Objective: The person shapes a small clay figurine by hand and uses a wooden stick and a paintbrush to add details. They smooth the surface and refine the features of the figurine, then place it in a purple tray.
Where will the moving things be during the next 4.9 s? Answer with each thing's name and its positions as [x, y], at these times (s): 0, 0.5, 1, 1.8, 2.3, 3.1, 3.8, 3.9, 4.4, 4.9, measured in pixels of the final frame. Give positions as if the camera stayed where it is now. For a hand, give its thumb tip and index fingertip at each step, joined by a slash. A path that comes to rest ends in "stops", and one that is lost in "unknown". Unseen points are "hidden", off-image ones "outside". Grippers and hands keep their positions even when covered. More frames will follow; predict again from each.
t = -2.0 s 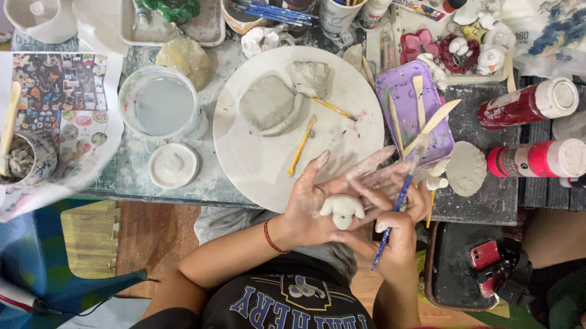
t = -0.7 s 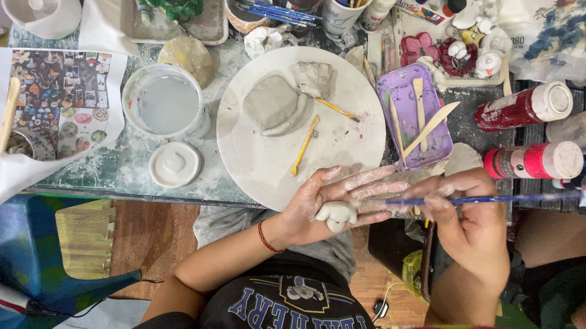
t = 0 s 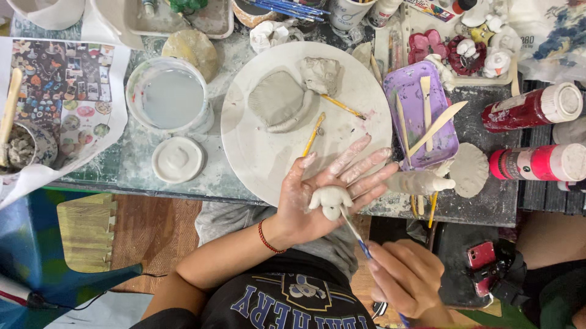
small clay dog-head figurine: [331, 201] [332, 202] [333, 204] [335, 205] [329, 198] [326, 194] [321, 188] [321, 187] stops
blue-handled paintbrush: [369, 255] [406, 264] [392, 268] [382, 264] [360, 272] [423, 258] [392, 254] [389, 253] [358, 250] [337, 256]
left hand: [311, 149]/[371, 139] [310, 150]/[369, 137] [313, 155]/[374, 140] [319, 155]/[377, 145] [298, 155]/[358, 129] [297, 148]/[353, 122] [286, 149]/[335, 119] [285, 148]/[335, 119] [277, 147]/[334, 115] [268, 148]/[325, 111]
right hand: [376, 268]/[382, 262] [419, 274]/[416, 261] [394, 280]/[399, 270] [384, 272]/[391, 269] [363, 278]/[372, 280] [420, 254]/[416, 242] [399, 268]/[384, 263] [394, 264]/[378, 256] [348, 258]/[361, 262] [334, 266]/[335, 253]

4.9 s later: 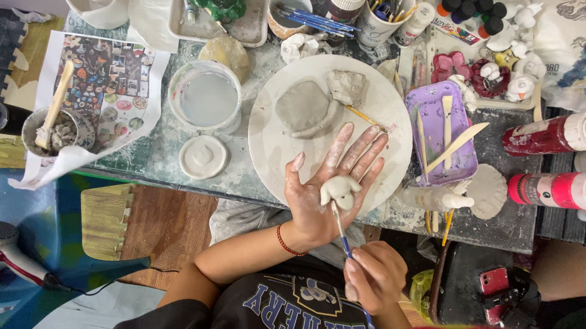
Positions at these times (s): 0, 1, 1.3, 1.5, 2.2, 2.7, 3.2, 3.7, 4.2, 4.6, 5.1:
small clay dog-head figurine: [341, 191] [342, 192] [340, 195] [341, 197] [346, 203] [346, 206] [351, 211] [348, 209] [350, 209] [352, 212] [353, 207]
blue-handled paintbrush: [353, 263] [357, 263] [392, 271] [404, 267] [412, 270] [421, 266] [434, 282] [420, 279] [437, 281] [423, 275] [396, 272]
left hand: [297, 152]/[353, 121] [301, 155]/[354, 125] [303, 153]/[357, 127] [307, 154]/[360, 129] [314, 156]/[370, 137] [316, 161]/[372, 144] [323, 167]/[385, 145] [319, 165]/[377, 143] [320, 169]/[376, 154] [324, 169]/[382, 157] [322, 170]/[383, 154]
right hand: [349, 272]/[351, 260] [351, 269]/[358, 263] [416, 264]/[416, 288] [420, 286]/[423, 272] [415, 279]/[421, 274] [413, 272]/[420, 265] [427, 279]/[437, 270] [432, 293]/[430, 280] [443, 278]/[447, 268] [412, 265]/[420, 257] [394, 273]/[402, 268]

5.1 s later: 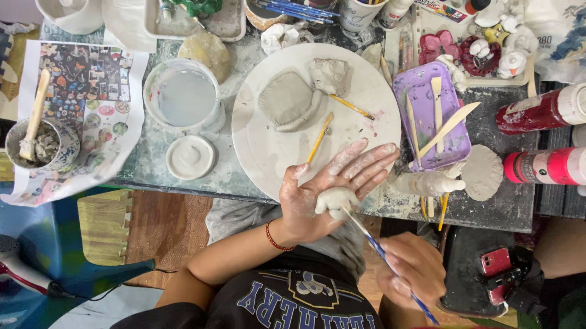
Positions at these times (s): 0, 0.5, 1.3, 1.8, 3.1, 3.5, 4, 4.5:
small clay dog-head figurine: [337, 201] [336, 199] [334, 194] [334, 191] [341, 207] [340, 207] [317, 210] [322, 214]
blue-handled paintbrush: [389, 263] [376, 269] [349, 269] [386, 263] [372, 206] [369, 206] [343, 212] [356, 212]
left hand: [303, 165]/[365, 144] [301, 167]/[366, 141] [305, 161]/[364, 133] [297, 147]/[358, 118] [293, 145]/[366, 139] [294, 142]/[367, 140] [309, 139]/[380, 144] [311, 143]/[379, 151]
right hand: [387, 264]/[395, 258] [380, 275]/[386, 265] [353, 267]/[360, 268] [376, 273]/[387, 267] [332, 228]/[359, 206] [334, 227]/[360, 212] [315, 234]/[334, 214] [319, 238]/[340, 218]

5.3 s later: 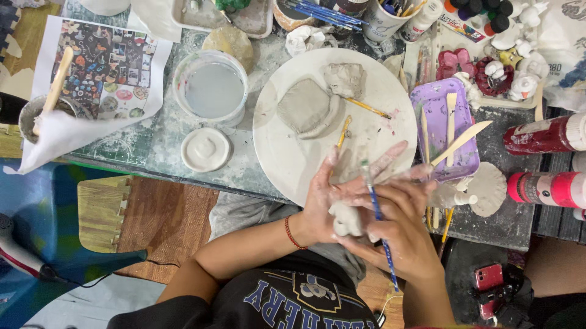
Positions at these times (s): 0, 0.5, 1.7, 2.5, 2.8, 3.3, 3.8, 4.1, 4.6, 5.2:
small clay dog-head figurine: [346, 218] [348, 207] [347, 202] [350, 204] [349, 204] [348, 204] [347, 199] [346, 198] [345, 197] [340, 195]
blue-handled paintbrush: [381, 226] [418, 254] [402, 262] [381, 266] [384, 271] [363, 278] [363, 279] [358, 282] [366, 280] [377, 278]
left hand: [333, 146]/[405, 158] [320, 149]/[386, 133] [314, 146]/[382, 125] [319, 162]/[388, 134] unknown
right hand: [339, 235]/[368, 225] [384, 256]/[403, 230] [404, 261]/[402, 246] [380, 259]/[378, 244] [373, 266]/[381, 257] [355, 261]/[356, 249] [350, 257]/[354, 251] [346, 265]/[350, 254] [344, 266]/[352, 245] [367, 268]/[368, 258]

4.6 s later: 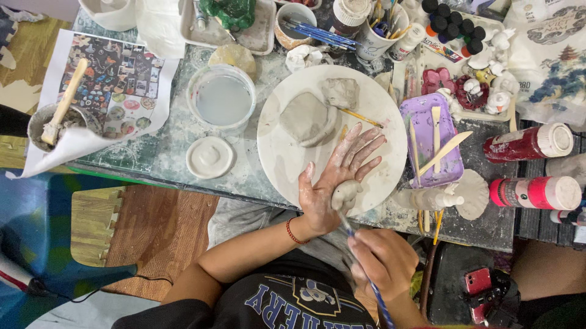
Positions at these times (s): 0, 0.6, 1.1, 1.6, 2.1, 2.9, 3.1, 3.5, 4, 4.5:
small clay dog-head figurine: [345, 195] [341, 193] [343, 198] [344, 195] [347, 193] [409, 183] [400, 166] [396, 155] [397, 153] [373, 148]
blue-handled paintbrush: [366, 271] [375, 273] [413, 270] [398, 266] [376, 275] [481, 201] [510, 145] [444, 145] [454, 144] [497, 129]
bunch of wooden sculpting tools: [436, 151] [436, 151] [436, 151] [436, 151] [436, 151] [436, 151] [436, 151] [420, 141] [447, 125] [430, 200]
left hand: [309, 163]/[360, 126] [307, 147]/[364, 126] [313, 147]/[375, 132] [317, 142]/[378, 130] [315, 144]/[370, 124] [394, 113]/[457, 104] [384, 101]/[443, 89] [383, 92]/[430, 81] [389, 91]/[431, 80] [351, 84]/[402, 68]
right hand: [346, 259]/[352, 239] [367, 263]/[367, 254] [399, 260]/[387, 243] [389, 262]/[386, 246] [367, 263]/[374, 260] [468, 196]/[487, 175] [490, 155]/[502, 151] [424, 153]/[442, 152] [452, 155]/[463, 154] [494, 143]/[499, 132]

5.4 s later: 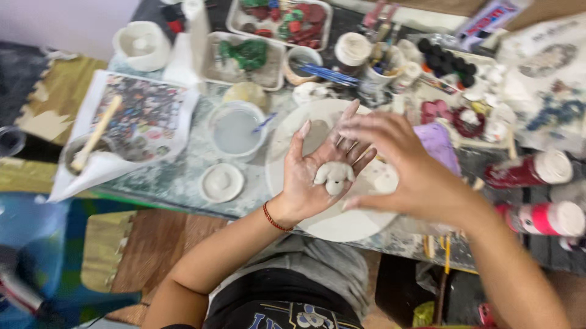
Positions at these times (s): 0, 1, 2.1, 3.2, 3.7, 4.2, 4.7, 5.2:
small clay dog-head figurine: [334, 175] [452, 163] [426, 102] [361, 134] [355, 137] [358, 153] [356, 157] [356, 181]
purple plastic tray: [438, 146] [438, 178] [436, 116] [370, 139] [366, 142] [365, 149] [364, 152] [352, 175]
left hand: [304, 120]/[359, 110] [422, 138]/[427, 124] [398, 82]/[392, 81] [329, 113]/[336, 107] [324, 118]/[324, 111] [327, 132]/[333, 128] [325, 138]/[331, 131] [328, 156]/[330, 146]
right hand: [346, 202]/[344, 129] [443, 180]/[463, 157] [481, 122]/[472, 115] [366, 187]/[378, 184] [359, 180]/[372, 174] [347, 172]/[375, 162] [345, 175]/[377, 162] [338, 197]/[367, 168]

